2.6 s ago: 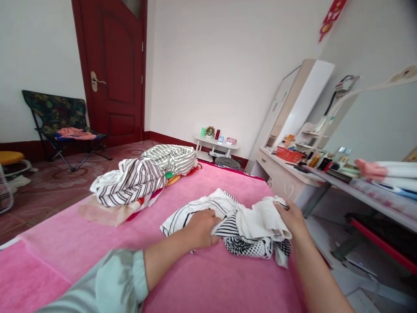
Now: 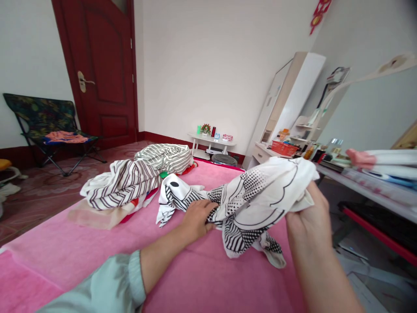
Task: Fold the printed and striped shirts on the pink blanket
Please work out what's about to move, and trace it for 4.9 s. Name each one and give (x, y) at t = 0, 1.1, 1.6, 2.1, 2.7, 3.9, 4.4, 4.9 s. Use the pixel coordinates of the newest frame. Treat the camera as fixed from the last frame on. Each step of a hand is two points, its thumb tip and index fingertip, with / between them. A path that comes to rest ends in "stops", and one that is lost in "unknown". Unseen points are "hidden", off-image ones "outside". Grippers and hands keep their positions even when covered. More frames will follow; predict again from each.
black and white cartoon-print shirt: (238, 204) (230, 220) (224, 252) (233, 255) (201, 210) (225, 239) (223, 239) (220, 241)
left hand: (214, 226)/(220, 206) (216, 222)/(226, 217) (211, 200)/(213, 190) (219, 241)/(223, 228) (185, 185)/(182, 178) (205, 194)/(199, 180) (204, 196)/(202, 189) (181, 211)/(186, 208)
right hand: (298, 172)/(297, 168) (288, 184)/(288, 184) unknown

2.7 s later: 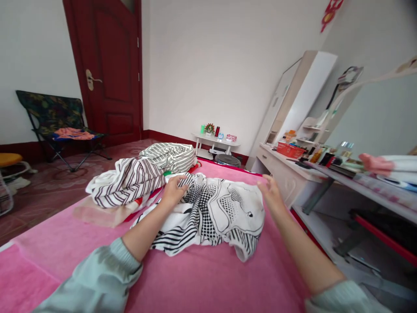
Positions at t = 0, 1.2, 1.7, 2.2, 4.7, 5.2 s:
black and white cartoon-print shirt: (205, 211) (229, 242) (227, 242) (226, 246) hidden (219, 242)
left hand: (189, 185)/(187, 178) (209, 194)/(204, 180) (208, 197)/(206, 189) (186, 213)/(191, 209) unknown
right hand: (252, 185)/(255, 179) (259, 198)/(268, 194) (256, 200)/(258, 202) (275, 237)/(276, 241) unknown

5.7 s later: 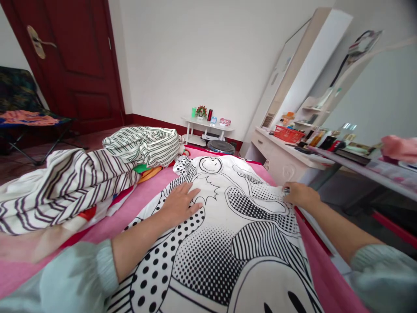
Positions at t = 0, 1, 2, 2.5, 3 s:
black and white cartoon-print shirt: (212, 248) (208, 246) (208, 262) (207, 258) (206, 256)
left hand: (202, 204)/(200, 190) (180, 175)/(186, 171) (190, 189)/(189, 190) unknown
right hand: (287, 193)/(284, 189) (264, 190)/(270, 188) (270, 190)/(269, 189) unknown

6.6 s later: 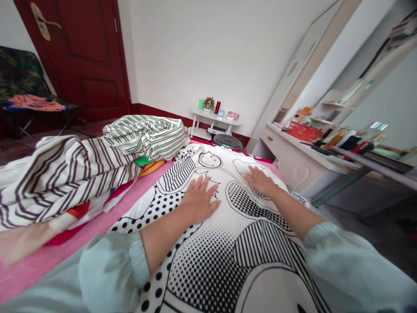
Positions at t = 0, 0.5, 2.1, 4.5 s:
black and white cartoon-print shirt: (212, 248) (216, 260) (212, 251) (235, 227)
left hand: (222, 199)/(217, 184) (221, 200)/(217, 184) (193, 155)/(192, 153) outside
right hand: (243, 174)/(250, 166) (301, 261)/(301, 245) (221, 196)/(223, 186) (224, 165)/(227, 161)

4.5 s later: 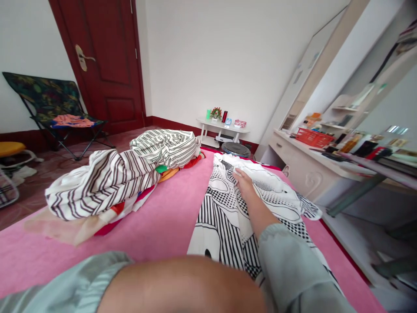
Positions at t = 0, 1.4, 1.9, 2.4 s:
black and white cartoon-print shirt: (244, 230) (241, 220) stops
left hand: (265, 312)/(259, 306) (230, 205)/(226, 191) stops
right hand: (232, 173)/(235, 169) (231, 165)/(228, 158) (223, 161)/(226, 158) (236, 162)/(238, 158)

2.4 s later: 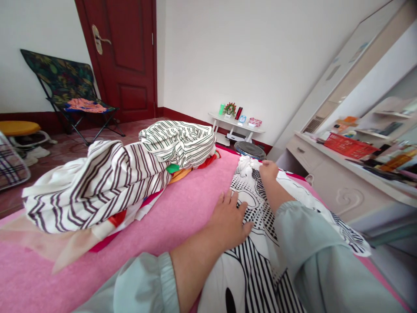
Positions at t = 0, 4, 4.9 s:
black and white cartoon-print shirt: (261, 239) (273, 248) (283, 280)
left hand: (255, 223)/(247, 203) (253, 219)/(254, 211) (251, 222)/(256, 221)
right hand: (256, 166)/(259, 161) (271, 184)/(275, 180) (287, 217)/(273, 205)

